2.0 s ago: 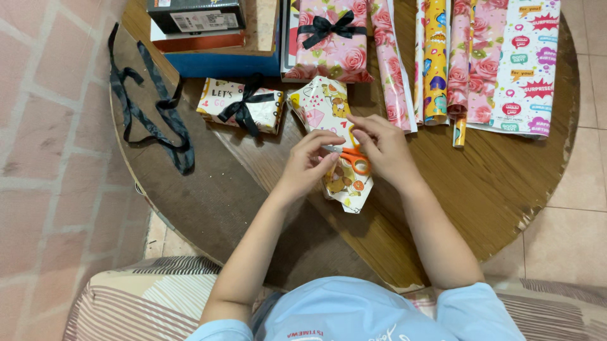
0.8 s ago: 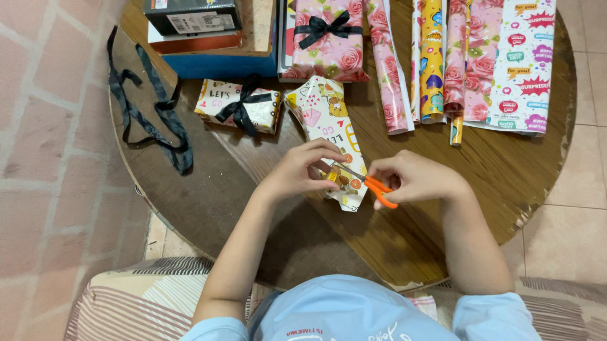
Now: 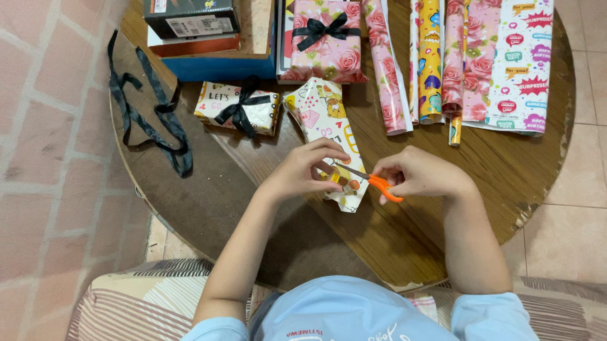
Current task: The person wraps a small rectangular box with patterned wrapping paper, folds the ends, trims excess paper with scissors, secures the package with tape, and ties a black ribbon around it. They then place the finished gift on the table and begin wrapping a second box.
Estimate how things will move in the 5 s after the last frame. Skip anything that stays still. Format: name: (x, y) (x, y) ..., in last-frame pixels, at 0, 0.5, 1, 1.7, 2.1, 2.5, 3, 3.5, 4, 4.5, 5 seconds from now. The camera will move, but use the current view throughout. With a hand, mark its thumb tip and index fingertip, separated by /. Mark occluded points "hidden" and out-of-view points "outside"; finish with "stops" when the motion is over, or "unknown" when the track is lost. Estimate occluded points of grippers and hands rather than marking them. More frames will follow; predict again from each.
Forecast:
orange-handled scissors: (374, 181) (395, 160) (400, 166) stops
small yellow roll of tape: (336, 176) (350, 166) (378, 169) (398, 164) (394, 164) stops
left hand: (340, 190)/(347, 158) (355, 182)/(346, 119) (375, 187)/(379, 123) (387, 177)/(406, 129) (380, 177)/(399, 132) (357, 166)/(366, 118) (354, 169)/(356, 128) (345, 196)/(339, 169) (338, 185)/(336, 162) stops
right hand: (382, 202)/(377, 183) (401, 168)/(397, 153) (392, 165)/(389, 157) (395, 163)/(398, 158) (391, 164)/(398, 152) (394, 158)/(393, 154) (372, 154)/(372, 151) (353, 196)/(350, 156) (353, 182)/(361, 152) (352, 184)/(355, 181) (347, 184)/(350, 183)

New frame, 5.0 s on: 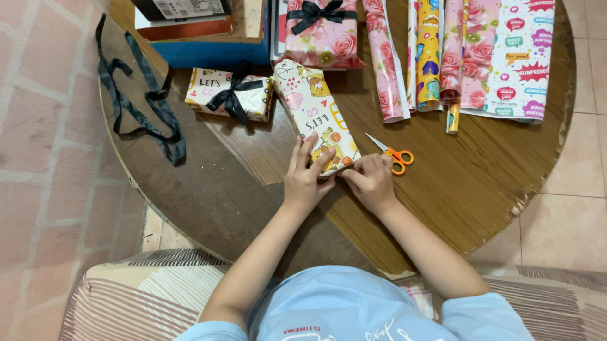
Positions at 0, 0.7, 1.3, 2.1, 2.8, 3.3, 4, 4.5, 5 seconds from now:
box in white and yellow cartoon wrapping paper, without ribbon: (318, 122) (319, 121) (317, 122) (321, 126) (330, 130) (342, 141) (341, 149) (334, 145) (333, 149)
left hand: (332, 174)/(332, 149) (331, 178)/(336, 150) (335, 178)/(334, 151) (295, 149)/(290, 132) (314, 156)/(288, 130) (336, 179)/(300, 111) (324, 165)/(301, 120) (322, 162)/(307, 116) (320, 157)/(311, 113)
right hand: (343, 176)/(346, 175) (341, 172)/(348, 167) (347, 169)/(344, 153) (361, 145)/(362, 124) (349, 185)/(367, 124) (332, 182)/(329, 139) (353, 159)/(354, 136) (352, 158)/(345, 120) (329, 177)/(325, 133)

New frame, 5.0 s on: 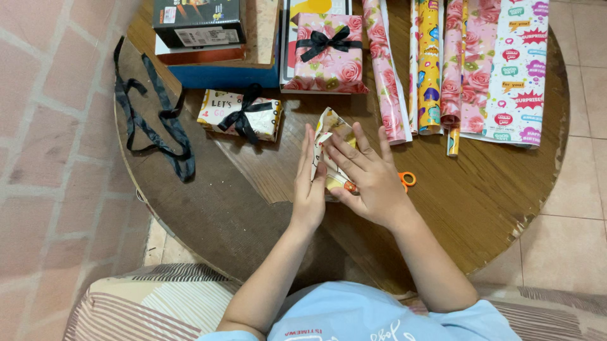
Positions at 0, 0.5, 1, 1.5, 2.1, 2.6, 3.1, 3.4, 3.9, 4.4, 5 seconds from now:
box in white and yellow cartoon wrapping paper, without ribbon: (335, 163) (335, 162) (332, 166) (335, 166) (332, 173) (334, 171) (336, 176) (336, 176) (340, 175) (340, 174) (338, 181)
left hand: (322, 171)/(314, 129) (320, 166)/(314, 121) (311, 205)/(317, 151) (332, 205)/(338, 155) (321, 164)/(326, 152) (325, 155)/(326, 135) (320, 157)/(326, 144) (326, 169)/(331, 157) (328, 187)/(332, 172) (327, 186)/(329, 175) (317, 174)/(321, 156)
right hand: (331, 190)/(327, 147) (324, 193)/(326, 158) (335, 193)/(331, 166) (346, 185)/(347, 161) (347, 188)/(339, 162) (349, 155)/(352, 124) (344, 159)/(335, 149) (346, 159)/(340, 152) (349, 165)/(339, 141) (367, 151)/(338, 136) (335, 161)/(332, 139)

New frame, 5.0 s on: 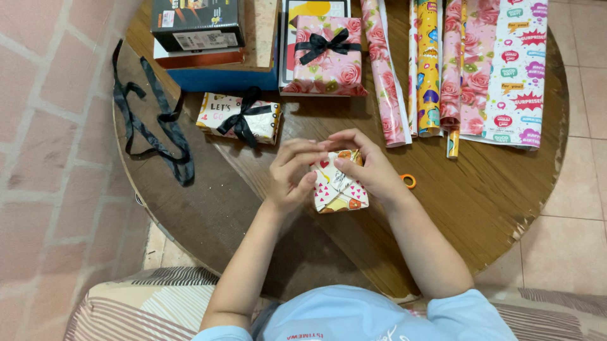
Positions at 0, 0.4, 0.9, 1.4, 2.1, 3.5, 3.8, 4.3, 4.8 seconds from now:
box in white and yellow cartoon wrapping paper, without ribbon: (340, 182) (338, 179) (341, 179) (337, 174) (336, 179) (323, 141) (320, 137) (321, 130) (318, 132)
left hand: (318, 174)/(322, 157) (318, 167)/(325, 156) (339, 212)/(343, 178) (337, 201)/(336, 173) (325, 159)/(335, 150) (331, 188)/(319, 138) (328, 182)/(319, 140) (329, 179)/(319, 153) (385, 183)/(384, 167)
right hand: (336, 161)/(333, 140) (337, 152)/(326, 134) (340, 148)/(324, 134) (339, 166)/(335, 133) (336, 185)/(337, 135) (332, 186)/(340, 136) (332, 180)/(339, 138) (351, 179)/(371, 131) (391, 191)/(400, 165)

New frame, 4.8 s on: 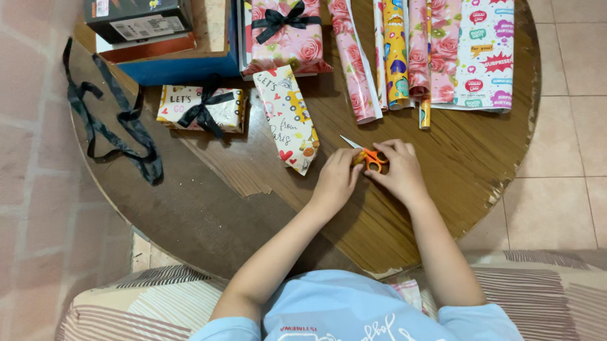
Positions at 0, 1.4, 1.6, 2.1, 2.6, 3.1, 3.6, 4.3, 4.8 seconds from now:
orange-handled scissors: (368, 155) (356, 159) (357, 161) (364, 162) (388, 170) (386, 188) (383, 187) stops
small yellow roll of tape: (358, 158) (345, 177) stops
left hand: (360, 166)/(358, 150) (353, 168)/(353, 159) (349, 170)/(350, 159) (350, 177)/(355, 163) (349, 180)/(355, 161) (350, 187)/(353, 161) stops
right hand: (369, 173)/(375, 146) (361, 174)/(357, 161) (362, 174)/(360, 161) (375, 169)/(369, 155) (385, 189)/(383, 170) (392, 204)/(385, 194) (390, 202)/(380, 191) (392, 197)/(380, 188) (394, 193)/(382, 185)

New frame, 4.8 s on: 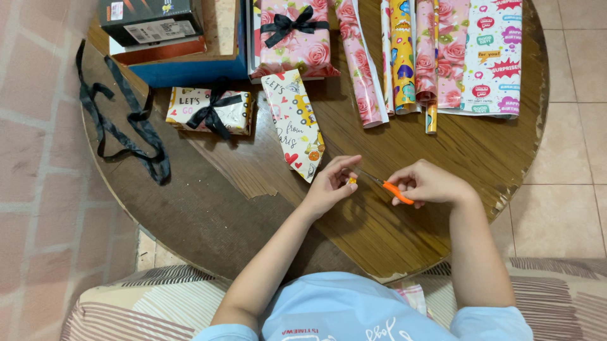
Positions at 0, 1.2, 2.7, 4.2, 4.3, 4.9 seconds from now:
orange-handled scissors: (389, 187) (395, 172) stops
small yellow roll of tape: (351, 181) (375, 182) (382, 167) stops
left hand: (354, 189)/(360, 159) (380, 188)/(371, 135) (361, 159)/(352, 126) (306, 161)/(293, 142) stops
right hand: (399, 196)/(387, 188) (384, 173)/(385, 170) (373, 153)/(376, 142) (312, 158)/(325, 125) (311, 158)/(325, 126) (320, 173)/(326, 168)

